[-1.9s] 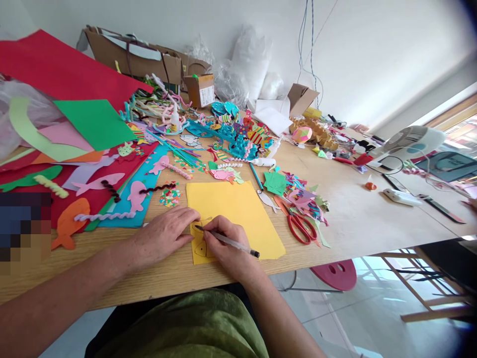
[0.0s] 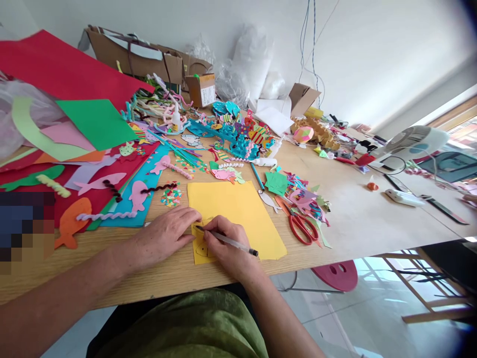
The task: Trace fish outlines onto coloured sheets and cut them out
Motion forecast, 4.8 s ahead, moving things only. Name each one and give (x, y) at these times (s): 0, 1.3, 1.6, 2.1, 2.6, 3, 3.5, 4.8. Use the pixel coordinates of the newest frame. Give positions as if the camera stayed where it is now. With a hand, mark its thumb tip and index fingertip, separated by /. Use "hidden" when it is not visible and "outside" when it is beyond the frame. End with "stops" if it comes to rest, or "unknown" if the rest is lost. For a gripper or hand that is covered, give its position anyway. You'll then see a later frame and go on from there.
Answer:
clear pen with black tip: (227, 240) (282, 253) (276, 254) (276, 254) (285, 246) (318, 235) (292, 224) hidden
white paper fish template: hidden (166, 228) (165, 227) (171, 217) (226, 212) (278, 198) (270, 200) (270, 202)
left hand: (189, 230)/(200, 224) (152, 233)/(169, 226) (151, 232)/(164, 231) (149, 226)/(174, 220) (209, 205)/(220, 211) (258, 188)/(273, 179) (202, 148)/(204, 149) (197, 139)/(196, 136)
right hand: (207, 233)/(203, 234) (252, 238)/(250, 241) (251, 241)/(249, 246) (253, 242)/(250, 245) (256, 226)/(254, 211) (300, 205)/(293, 205) (285, 204)/(275, 206) unknown

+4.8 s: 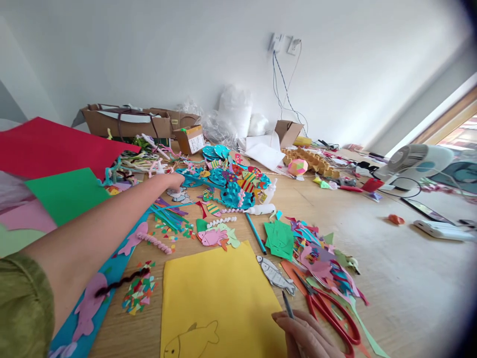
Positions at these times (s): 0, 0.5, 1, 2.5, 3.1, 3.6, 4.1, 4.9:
clear pen with black tip: hidden hidden (295, 336) (225, 313) (220, 314) stops
small white paper fish template: hidden (171, 186) (183, 181) (191, 300) (189, 305) stops
left hand: (185, 190)/(185, 187) (182, 187)/(181, 184) (190, 175)/(190, 175) (170, 282)/(176, 290) (171, 298)/(183, 310) (172, 300)/(187, 314) stops

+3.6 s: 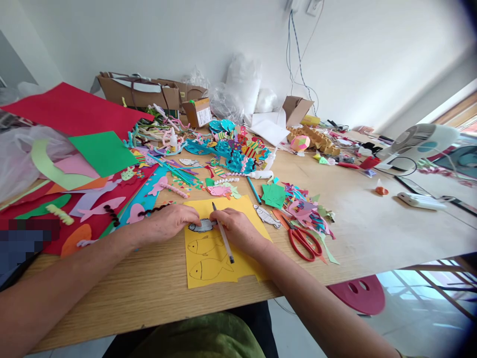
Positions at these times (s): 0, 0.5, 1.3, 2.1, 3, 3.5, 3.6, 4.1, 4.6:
clear pen with black tip: (223, 233) (224, 233) (225, 233) (224, 232) (218, 227) stops
left hand: (192, 220)/(202, 231) (194, 221)/(201, 233) (194, 221)/(201, 233) (194, 221)/(203, 229) (198, 223)/(195, 232) (198, 223)/(193, 229) stops
right hand: (215, 223)/(209, 222) (217, 224)/(209, 222) (216, 224)/(208, 222) (216, 224)/(208, 222) (202, 231)/(198, 231) (199, 229)/(197, 230) stops

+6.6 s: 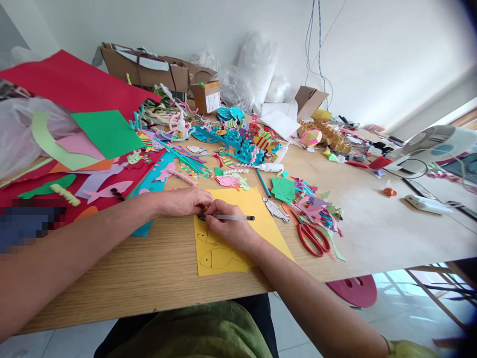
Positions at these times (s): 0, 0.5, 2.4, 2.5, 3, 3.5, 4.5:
right hand: (209, 219)/(207, 219) (208, 219)/(207, 220) (212, 221)/(209, 222) (211, 221)/(209, 222) (216, 223)/(213, 224) (220, 223)/(217, 224) (207, 222)/(206, 223)

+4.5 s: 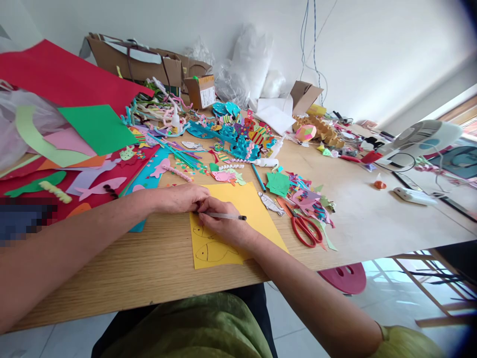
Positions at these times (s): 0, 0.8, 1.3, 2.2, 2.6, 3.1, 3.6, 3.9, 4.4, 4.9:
clear pen with black tip: (222, 216) (231, 215) (233, 215) (235, 210) (237, 210) (238, 208) (239, 205) (240, 205) (242, 207) (245, 205)
left hand: (201, 209)/(196, 213) (205, 212)/(205, 218) (203, 212)/(206, 217) (208, 211)/(209, 217) (208, 210)/(209, 216) (208, 211)/(209, 216) (208, 210)/(208, 216) (209, 211)/(209, 218) (210, 212)/(212, 218) (208, 212)/(215, 217)
right hand: (202, 217)/(201, 217) (215, 219)/(212, 219) (217, 220)/(214, 220) (218, 218)/(217, 217) (219, 218)/(218, 217) (220, 216)/(219, 215) (219, 214)/(220, 213) (220, 215)/(221, 214) (223, 215)/(224, 214) (226, 214)/(226, 213)

